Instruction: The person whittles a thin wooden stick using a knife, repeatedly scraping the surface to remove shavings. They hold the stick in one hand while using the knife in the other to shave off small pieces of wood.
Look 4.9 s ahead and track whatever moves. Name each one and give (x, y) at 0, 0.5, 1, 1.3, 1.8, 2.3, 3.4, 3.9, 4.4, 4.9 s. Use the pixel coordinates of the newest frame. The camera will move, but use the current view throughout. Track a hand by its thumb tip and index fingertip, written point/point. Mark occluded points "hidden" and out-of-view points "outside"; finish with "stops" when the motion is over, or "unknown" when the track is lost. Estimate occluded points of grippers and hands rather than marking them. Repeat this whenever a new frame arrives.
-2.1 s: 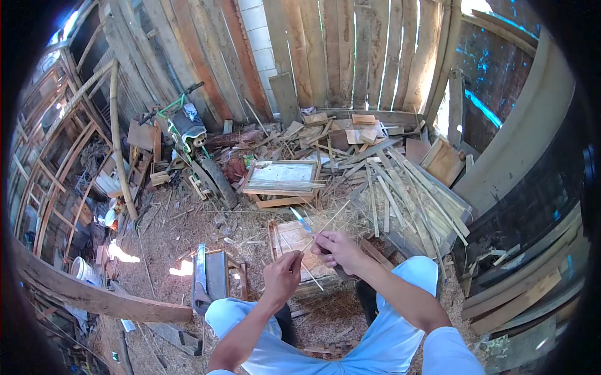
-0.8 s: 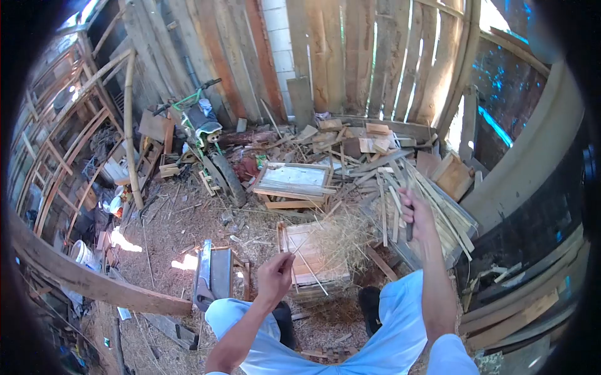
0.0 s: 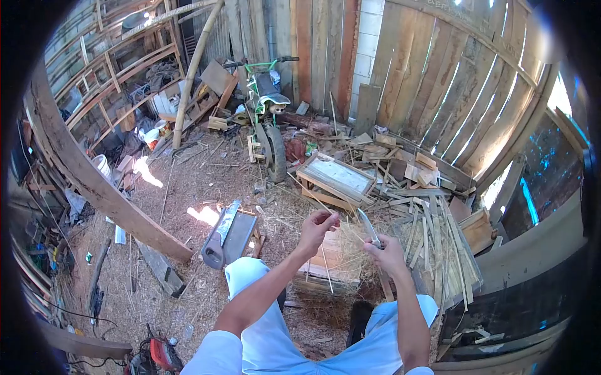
steel knife with dark handle: (377, 243) (403, 240) (432, 230) (416, 227) (403, 224) (404, 225) (368, 236) (362, 242) (411, 231) (372, 238)
thin wooden stick: (338, 219) (339, 214) (383, 237) (383, 239) (382, 238) (381, 239) (385, 218) (390, 226) (382, 239) (387, 232)
left hand: (336, 212)/(337, 214) (297, 195)/(299, 195) (340, 251)/(344, 246) (352, 261)/(354, 260) (361, 267)/(366, 265) (359, 269)/(364, 265) (351, 245)/(354, 246) (350, 252)/(353, 253) (344, 257)/(346, 259) (344, 255)/(350, 249)
right hand: (367, 242)/(366, 242) (394, 235)/(393, 240) (430, 217)/(427, 223) (409, 222)/(408, 219) (390, 223)/(390, 221) (394, 224)/(390, 219) (371, 236)/(362, 238) (363, 244)/(354, 248) (411, 222)/(401, 224) (375, 235)/(364, 240)

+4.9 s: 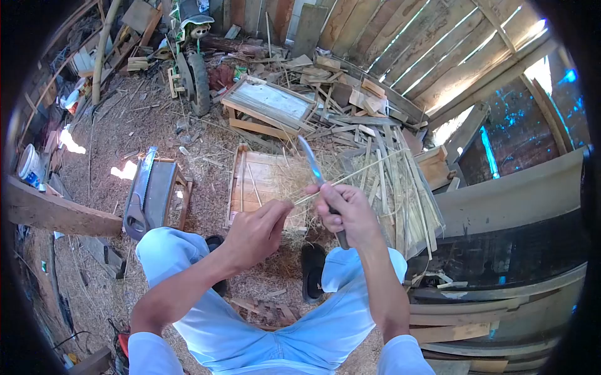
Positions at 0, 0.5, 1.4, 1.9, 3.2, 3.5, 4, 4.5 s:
steel knife with dark handle: (323, 187) (366, 186) (348, 182) (336, 183) (319, 194) (345, 179) (397, 178) (313, 190)
thin wooden stick: (346, 178) (333, 179) (348, 183) (342, 182) (342, 178) (331, 184) (317, 172) (344, 175)
left hand: (283, 214)/(291, 205) (277, 212)/(280, 204) (285, 211)/(288, 209) (283, 212)/(288, 208) (283, 210)/(290, 205) (275, 214)/(282, 208) (257, 206)/(259, 201) (285, 201)/(296, 189)
right hand: (327, 184)/(311, 189) (371, 173)/(355, 170) (347, 184)/(330, 176) (341, 185)/(326, 187) (321, 187)/(307, 191) (348, 174)/(337, 178) (402, 163)/(390, 160) (315, 191)/(297, 185)

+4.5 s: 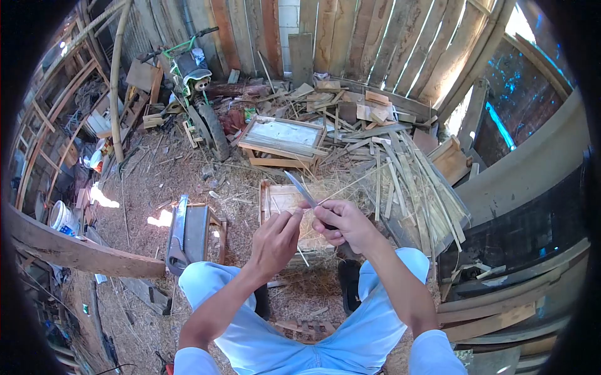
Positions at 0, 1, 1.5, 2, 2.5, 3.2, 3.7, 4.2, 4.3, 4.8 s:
steel knife with dark handle: (316, 207) (369, 190) (390, 188) (313, 212) (336, 198) (316, 210) (358, 196) (324, 211) (313, 217) (340, 201)
thin wooden stick: (342, 189) (328, 205) (311, 180) (344, 181) (339, 192) (340, 189) (333, 196) (341, 196) (344, 194) (339, 197)
left hand: (296, 221)/(302, 210) (282, 235)/(285, 228) (269, 220)/(270, 217) (295, 217)/(299, 218) (295, 224)/(297, 228) (293, 225)/(297, 227) (287, 230)/(287, 233) (295, 228)/(296, 231) (296, 229)/(298, 231) (290, 229)/(292, 231)
right hand: (318, 208)/(304, 206) (370, 181)/(358, 183) (391, 173)/(381, 176) (314, 210)/(300, 203) (335, 194)/(324, 200) (320, 205)/(304, 210) (359, 184)/(342, 187) (326, 205)/(310, 211) (319, 211)/(303, 217) (337, 193)/(325, 205)

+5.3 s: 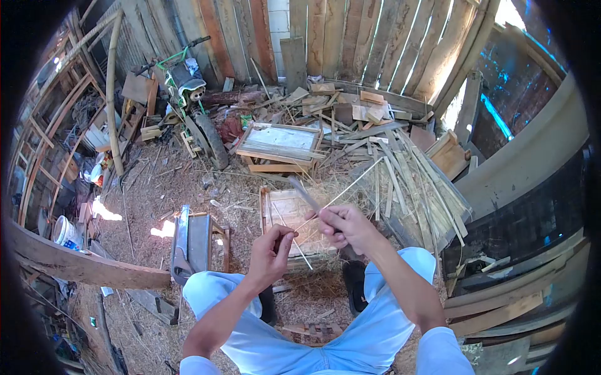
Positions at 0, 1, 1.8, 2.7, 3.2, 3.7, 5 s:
steel knife with dark handle: (322, 214) (369, 191) (315, 232) (308, 236) (343, 202) (415, 173) (355, 200)
thin wooden stick: (338, 196) (319, 183) (344, 199) (343, 196) (341, 203) (320, 218) (345, 194)
left hand: (290, 234)/(292, 235) (279, 227)/(283, 230) (303, 234)/(307, 244) (299, 236)/(301, 245) (298, 242)/(298, 251) (270, 243)/(273, 252) (296, 235)/(299, 243)
right hand: (322, 209)/(308, 215) (368, 181)/(356, 179) (316, 228)/(306, 233) (306, 236)/(295, 237) (347, 201)/(336, 207) (414, 160)/(403, 159) (354, 187)/(340, 192)

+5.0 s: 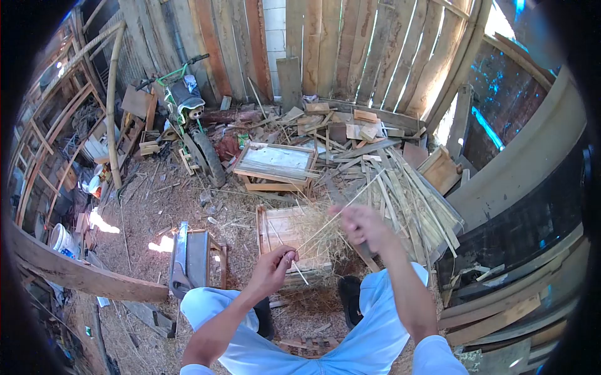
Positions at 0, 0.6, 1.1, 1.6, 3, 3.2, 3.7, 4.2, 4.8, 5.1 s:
steel knife with dark handle: (347, 217) (359, 202) (340, 216) (334, 228) (323, 228) (328, 228) (333, 222) (371, 201) (309, 242) (330, 223)
right hand: (345, 206)/(333, 211) (356, 196)/(343, 198) (341, 209)/(328, 219) (335, 222)/(319, 222) (324, 224)/(313, 232) (328, 225)/(317, 232) (334, 218)/(327, 224) (370, 190)/(361, 195) (311, 239)/(302, 241) (328, 218)/(317, 227)

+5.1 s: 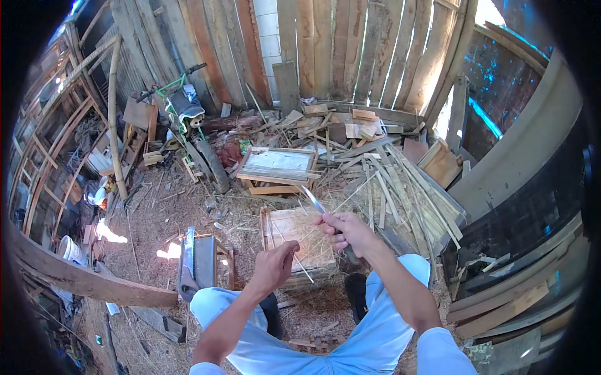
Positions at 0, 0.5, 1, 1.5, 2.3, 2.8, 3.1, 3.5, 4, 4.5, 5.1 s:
steel knife with dark handle: (329, 218) (343, 209) (352, 205) (405, 188) (369, 199) (348, 210) (348, 204) (375, 193) (335, 207) (334, 211) (400, 180)
thin wooden stick: (335, 210) (333, 208) (329, 220) (317, 213) (329, 219) (328, 210) (331, 216) (330, 224) (318, 228) (308, 224) (292, 226)
left hand: (292, 251)/(297, 244) (288, 251)/(293, 245) (282, 255)/(288, 248) (263, 255)/(269, 250) (282, 250)/(285, 249) (281, 246)/(285, 252) (282, 246)/(285, 257) (284, 252)/(285, 263) (300, 240)/(303, 239) (289, 239)/(290, 236) (276, 244)/(276, 241)
right hand: (325, 214)/(317, 223) (343, 202)/(332, 208) (349, 199)/(340, 209) (402, 178)/(393, 181) (364, 190)/(355, 198) (349, 205)/(337, 206) (351, 197)/(338, 207) (378, 182)/(369, 192) (336, 203)/(330, 215) (333, 208)/(324, 205) (392, 176)/(384, 172)

